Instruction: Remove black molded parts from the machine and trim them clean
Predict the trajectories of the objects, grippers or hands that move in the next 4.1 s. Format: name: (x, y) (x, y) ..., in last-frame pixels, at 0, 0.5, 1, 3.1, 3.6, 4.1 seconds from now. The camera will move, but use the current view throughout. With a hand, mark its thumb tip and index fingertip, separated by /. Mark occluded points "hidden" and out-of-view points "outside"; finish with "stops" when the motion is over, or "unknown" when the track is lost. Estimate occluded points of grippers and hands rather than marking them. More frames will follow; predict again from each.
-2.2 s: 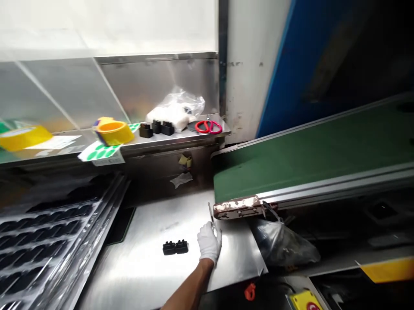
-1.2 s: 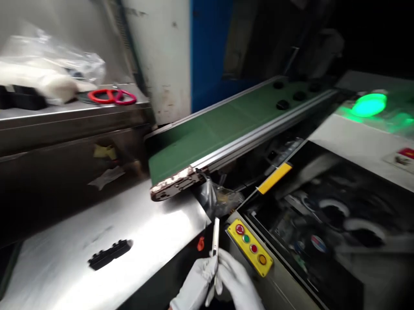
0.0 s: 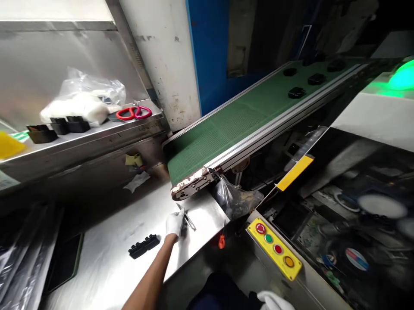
black molded connector housing: (137, 250) (137, 250) (137, 250) (137, 250) (130, 261) hidden
black molded connector housing: (152, 242) (152, 242) (152, 242) (152, 242) (156, 253) (398, 257)

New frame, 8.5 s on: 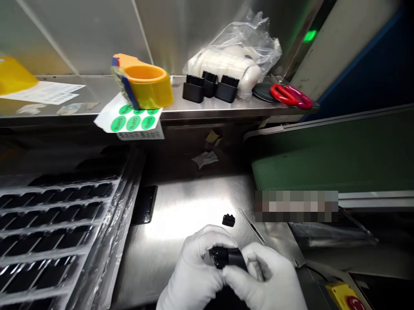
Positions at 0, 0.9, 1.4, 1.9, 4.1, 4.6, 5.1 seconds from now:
black molded connector housing: (228, 257) (221, 267) (219, 266) (220, 259) hidden hidden hidden
black molded connector housing: (228, 220) (228, 220) (228, 220) (228, 220) (228, 220) (228, 230) (222, 257)
left hand: (241, 277)/(237, 258) (237, 281)/(233, 261) (229, 268)/(233, 267) (231, 293)/(223, 230) unknown
right hand: (226, 257)/(250, 278) (228, 243)/(247, 290) (226, 263)/(248, 286) (223, 287)/(225, 293) (222, 247)/(230, 227) (218, 238)/(226, 219) (216, 274)/(221, 230)

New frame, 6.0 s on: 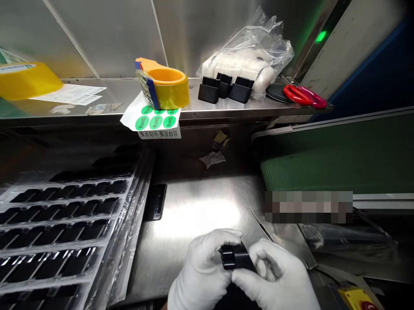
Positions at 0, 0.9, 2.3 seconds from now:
black molded connector housing: (237, 257) (234, 256) (243, 270)
left hand: (244, 265)/(242, 251) (249, 288)/(233, 229) (252, 303)/(259, 256)
right hand: (234, 264)/(260, 281) (243, 284)/(249, 292) (258, 241)/(262, 278)

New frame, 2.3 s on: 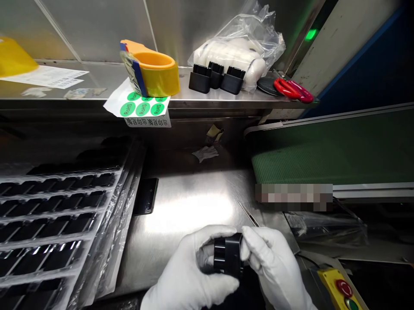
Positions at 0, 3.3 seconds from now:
black molded connector housing: (228, 255) outside
left hand: (235, 283)/(243, 241) outside
right hand: (243, 227)/(245, 261) outside

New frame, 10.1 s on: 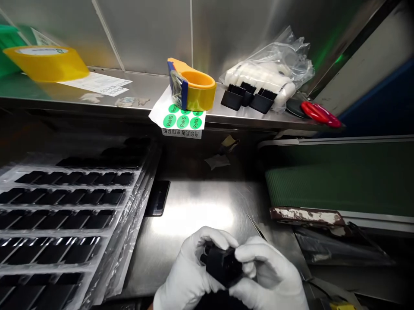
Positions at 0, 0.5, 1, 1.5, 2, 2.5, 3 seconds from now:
black molded connector housing: (221, 263) (220, 259) (229, 261) (230, 255) (227, 251) (227, 254) (227, 258)
left hand: (245, 290)/(225, 254) (242, 288)/(225, 253) (238, 272)/(238, 257) (234, 262)/(230, 236) (235, 277)/(221, 223) (238, 274)/(233, 244) (228, 269)/(236, 256)
right hand: (227, 288)/(233, 261) (228, 281)/(237, 273) (227, 284)/(245, 285) (230, 282)/(245, 288) (234, 271)/(233, 278) (239, 270)/(241, 281) (241, 258)/(243, 274)

